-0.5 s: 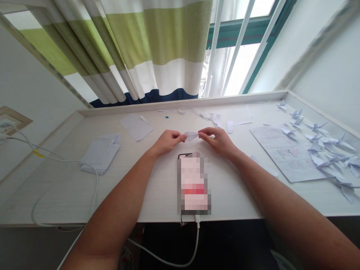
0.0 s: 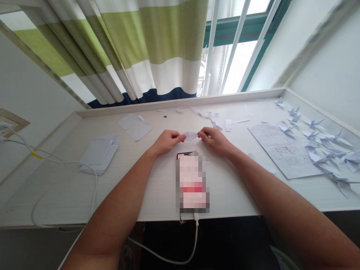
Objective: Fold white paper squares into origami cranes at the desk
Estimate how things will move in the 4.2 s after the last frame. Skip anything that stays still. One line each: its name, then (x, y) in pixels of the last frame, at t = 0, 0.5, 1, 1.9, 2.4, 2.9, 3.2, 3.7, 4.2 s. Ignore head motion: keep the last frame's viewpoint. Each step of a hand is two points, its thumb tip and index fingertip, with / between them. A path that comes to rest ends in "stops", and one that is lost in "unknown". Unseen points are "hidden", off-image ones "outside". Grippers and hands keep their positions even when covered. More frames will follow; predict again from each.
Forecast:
left hand: (189, 135)/(184, 143) (185, 140)/(181, 140) (186, 143)/(185, 145) (187, 142)/(188, 145) (187, 140)/(187, 144) (188, 140)/(187, 143) (187, 140)/(189, 137) stops
right hand: (198, 132)/(199, 138) (191, 143)/(188, 145) (191, 144)/(189, 146) (192, 142)/(190, 145) (191, 140)/(191, 143) (191, 140)/(192, 142) (192, 139)/(190, 134) (191, 140)/(191, 133) (192, 140)/(191, 131)

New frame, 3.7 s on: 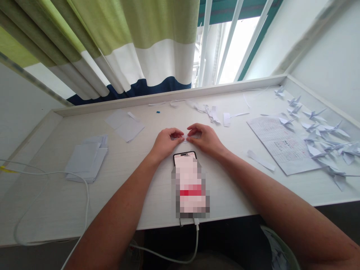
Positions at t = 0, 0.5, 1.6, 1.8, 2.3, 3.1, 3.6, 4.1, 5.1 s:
right hand: (188, 138)/(187, 131) (188, 137)/(186, 128) (190, 139)/(185, 139) (189, 141)/(185, 142) (190, 139)/(185, 141) (191, 137)/(183, 134) (189, 141)/(183, 138) (190, 142)/(182, 137) (186, 141)/(181, 143)

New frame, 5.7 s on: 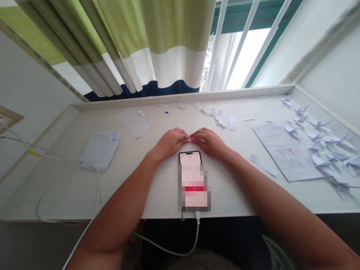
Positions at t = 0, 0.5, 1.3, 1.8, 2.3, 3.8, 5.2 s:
partly folded white paper crane: (190, 139) (190, 138) (189, 138) (190, 139) (191, 140) (193, 132) (193, 132)
left hand: (188, 139)/(190, 142) (188, 139)/(189, 139) (188, 140)/(191, 138) (189, 138)/(190, 139) (188, 140)/(190, 140) (197, 133)/(192, 135) (194, 131)/(192, 136)
right hand: (191, 139)/(189, 142) (192, 138)/(190, 142) (191, 138)/(189, 140) (192, 138)/(189, 140) (197, 136)/(191, 136) (194, 130)/(196, 136) (194, 132)/(196, 137)

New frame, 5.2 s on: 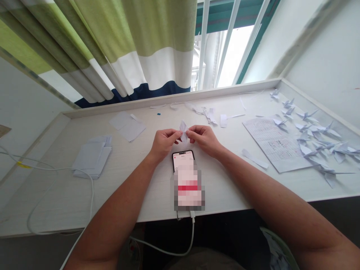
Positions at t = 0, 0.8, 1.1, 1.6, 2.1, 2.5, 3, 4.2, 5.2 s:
left hand: (184, 131)/(184, 136) (186, 133)/(186, 139) (186, 134)/(187, 139) (187, 134)/(186, 140) (186, 132)/(186, 138) (186, 133)/(186, 139) (186, 133)/(186, 139) (186, 132)/(184, 136) (183, 139)/(184, 141)
right hand: (184, 131)/(187, 136) (183, 132)/(187, 137) (183, 135)/(186, 138) (184, 133)/(186, 137) (186, 130)/(187, 136) (186, 133)/(188, 137) (185, 133)/(188, 137) (184, 140)/(186, 134) (190, 138)/(185, 140)

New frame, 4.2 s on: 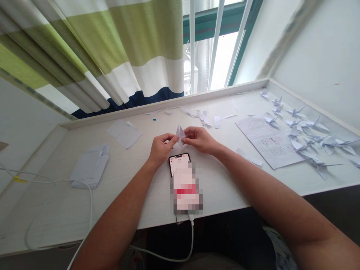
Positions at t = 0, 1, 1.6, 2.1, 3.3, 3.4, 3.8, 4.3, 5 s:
right hand: (179, 143)/(181, 137) (186, 141)/(181, 143) (184, 139)/(183, 141) (185, 138)/(183, 137) (186, 137)/(183, 136) (186, 137)/(183, 136) (186, 138)/(183, 134) (182, 138)/(183, 136) (191, 139)/(183, 141)

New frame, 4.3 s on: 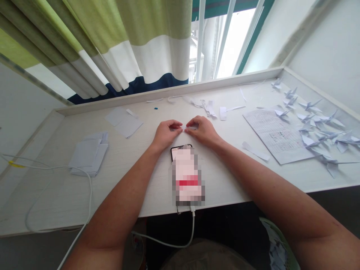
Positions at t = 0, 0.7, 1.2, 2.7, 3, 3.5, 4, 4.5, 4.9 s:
left hand: (183, 129)/(183, 125) (181, 128)/(179, 128) (183, 133)/(185, 133) (179, 134)/(180, 136) stops
right hand: (185, 128)/(186, 127) (194, 130)/(186, 132) (191, 132)/(184, 132) (186, 131)/(183, 134) (187, 132)/(183, 134) (186, 131)/(181, 125) (187, 129)/(183, 126) (185, 130)/(183, 128) (185, 131)/(182, 130)

